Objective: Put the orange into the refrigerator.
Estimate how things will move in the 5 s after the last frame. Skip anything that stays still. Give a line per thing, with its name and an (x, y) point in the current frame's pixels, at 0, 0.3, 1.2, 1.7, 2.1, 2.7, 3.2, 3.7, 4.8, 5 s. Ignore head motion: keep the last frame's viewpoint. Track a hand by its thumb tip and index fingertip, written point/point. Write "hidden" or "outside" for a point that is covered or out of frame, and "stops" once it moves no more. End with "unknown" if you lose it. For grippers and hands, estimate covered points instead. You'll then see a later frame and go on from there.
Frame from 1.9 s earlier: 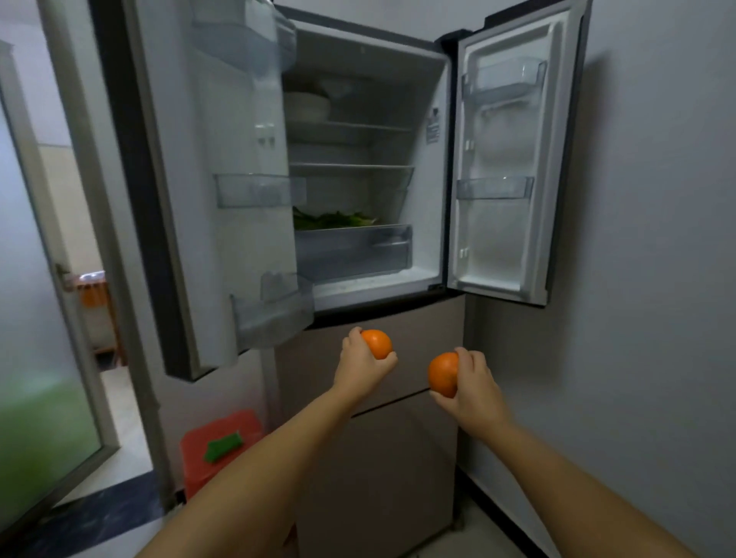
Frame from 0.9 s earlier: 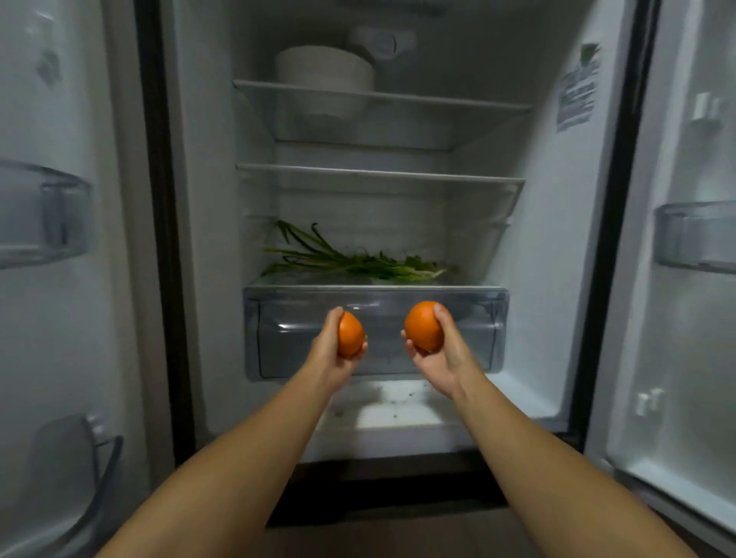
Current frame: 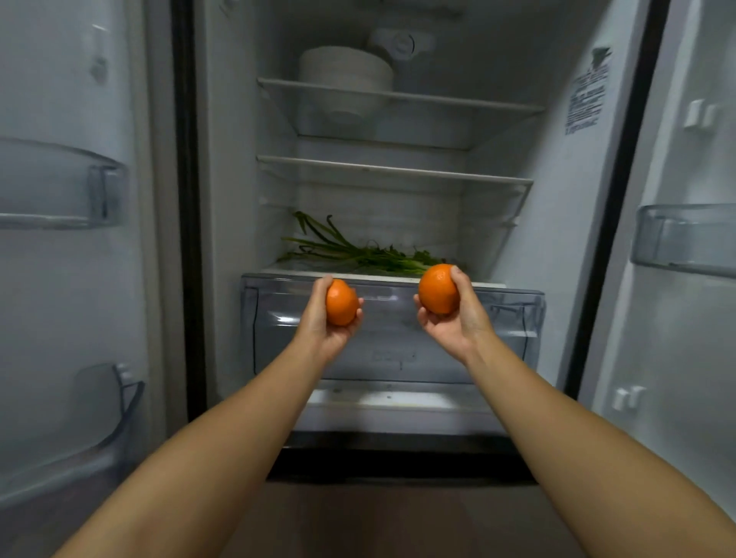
orange: (340, 303) (339, 324) (371, 250) (341, 303) (343, 324) (342, 322) (349, 321) hidden hidden hidden
orange: (439, 289) (453, 307) (436, 236) (393, 306) (376, 326) (372, 320) (377, 320) hidden hidden hidden
clear plastic fridge drawer: (393, 334) (397, 348) (397, 362) (397, 362) (397, 362) (397, 362) (397, 362) (397, 362) hidden hidden
left hand: (336, 275)/(344, 287) (335, 289)/(344, 301) (385, 211)/(371, 229) (359, 325)/(354, 328) (355, 344)/(365, 328) (363, 332)/(357, 320) (363, 227)/(358, 232) (284, 356)/(285, 351) unknown
right hand: (444, 270)/(436, 282) (456, 282)/(444, 294) (418, 214)/(425, 217) (382, 321)/(380, 316) (373, 343)/(363, 325) (381, 330)/(371, 301) (385, 237)/(393, 240) (346, 352)/(343, 344) unknown

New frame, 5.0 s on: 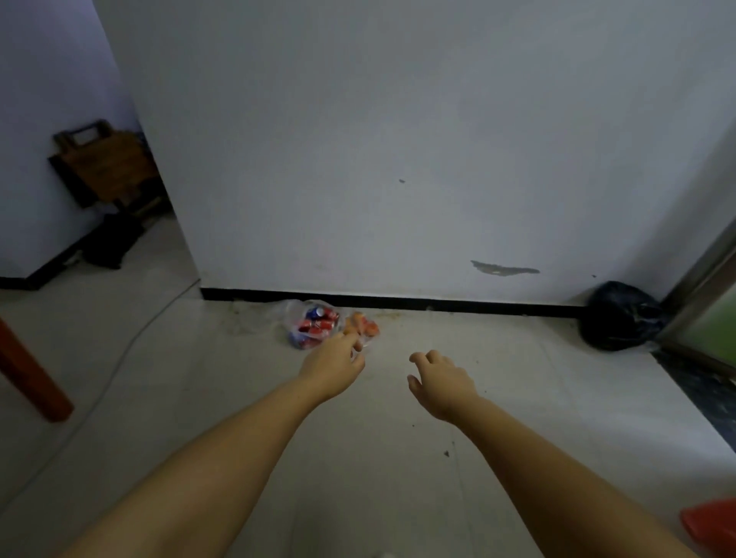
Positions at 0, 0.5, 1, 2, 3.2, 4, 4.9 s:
orange: hidden (350, 332) (350, 332) (350, 332) (350, 336) (371, 229) (519, 238)
orange: hidden hidden hidden (358, 320) (359, 324) (391, 225) (515, 263)
clear plastic bag with red print: (362, 329) (362, 329) (362, 329) (357, 320) (356, 316) (356, 238) hidden
left hand: (361, 353)/(359, 349) (337, 289)/(336, 291) (333, 243)/(332, 247) (353, 336)/(354, 339) (352, 328)/(352, 325) (373, 223)/(371, 215) (505, 241)/(528, 224)
right hand: (407, 371)/(411, 354) (368, 295)/(371, 289) (365, 264)/(370, 264) (370, 329)/(367, 331) (356, 328)/(360, 319) (386, 232)/(394, 222) (501, 273)/(541, 257)

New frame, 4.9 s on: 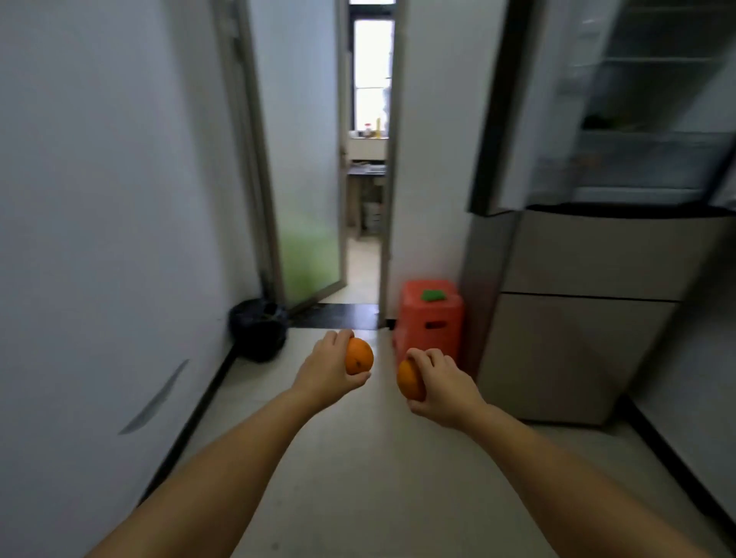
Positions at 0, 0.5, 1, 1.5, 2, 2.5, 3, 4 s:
orange: (358, 356) (651, 319) (710, 222) (679, 143) (644, 120) (613, 174) (609, 179) (659, 149)
orange: (412, 379) (702, 342) outside (721, 145) (666, 131) (652, 159) (639, 183) (678, 153)
left hand: (371, 372)/(354, 337) (674, 334)/(652, 300) (731, 230)/(714, 206) (694, 151)/(679, 132) (657, 124)/(647, 112) (629, 169)/(622, 165) (628, 169)/(630, 159) (647, 100)/(640, 99)
right hand: (408, 399)/(408, 350) (698, 354)/(714, 316) outside (708, 156)/(730, 131) (666, 138)/(665, 123) unknown

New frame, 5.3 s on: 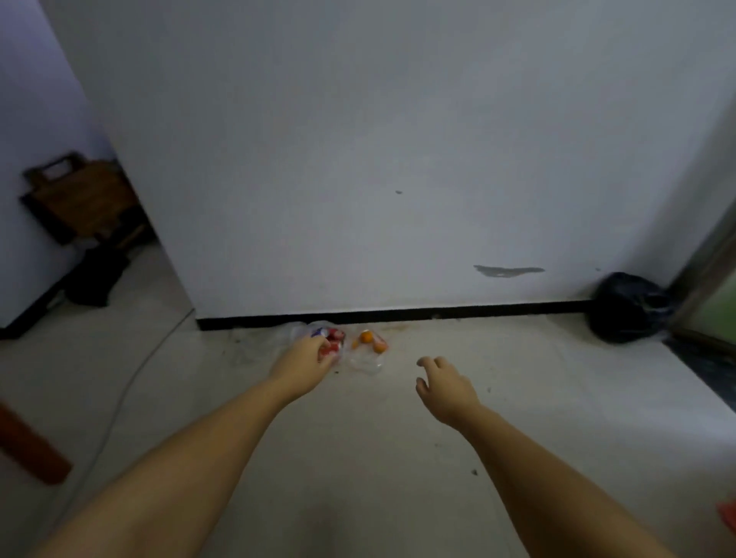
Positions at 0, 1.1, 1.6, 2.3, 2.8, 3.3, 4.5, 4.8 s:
orange: hidden (349, 322) (349, 322) (350, 340) (355, 341) (358, 266) (510, 327) (710, 522)
orange: (379, 346) (379, 346) (379, 346) (373, 345) (367, 347) (382, 267) (573, 399) outside
clear plastic bag with red print: (367, 350) (367, 350) (367, 350) (363, 347) (362, 328) (362, 328) hidden hidden
left hand: (331, 355)/(328, 356) (340, 288)/(340, 290) (362, 335)/(362, 338) (350, 345)/(345, 343) (357, 348)/(357, 341) (360, 272)/(362, 265) (527, 372)/(555, 353) outside
right hand: (417, 375)/(419, 361) (372, 291)/(374, 292) (371, 331)/(368, 332) (369, 342)/(369, 343) (366, 349)/(366, 342) (379, 270)/(382, 262) (548, 391)/(607, 385) outside

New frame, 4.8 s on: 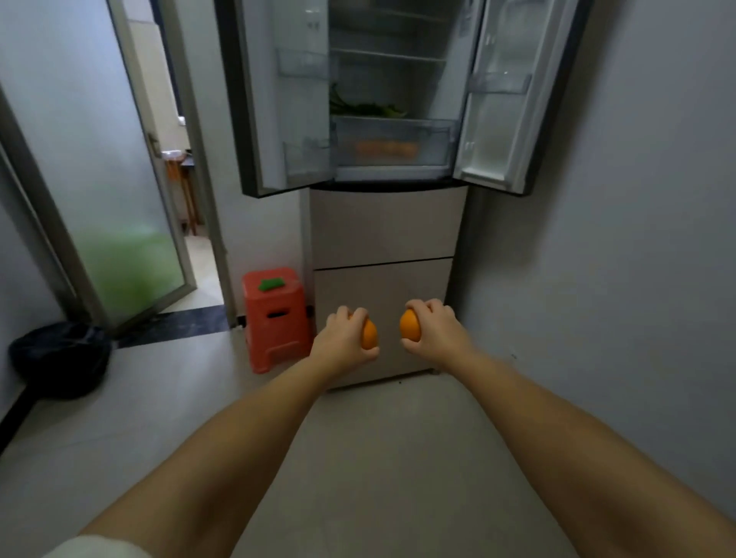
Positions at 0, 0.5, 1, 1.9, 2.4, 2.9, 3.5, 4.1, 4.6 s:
orange: (367, 334) (406, 208) (420, 160) (389, 114) (385, 131) (381, 146) (381, 146) (381, 146) hidden
orange: (411, 326) (434, 222) (436, 167) (403, 124) (401, 136) (399, 147) (399, 147) (399, 147) hidden
left hand: (378, 348)/(366, 316) (410, 226)/(402, 207) (419, 175)/(413, 159) (388, 129)/(387, 123) unknown
right hand: (400, 338)/(407, 303) (426, 232)/(432, 209) (429, 176)/(434, 158) (398, 132)/(396, 130) unknown

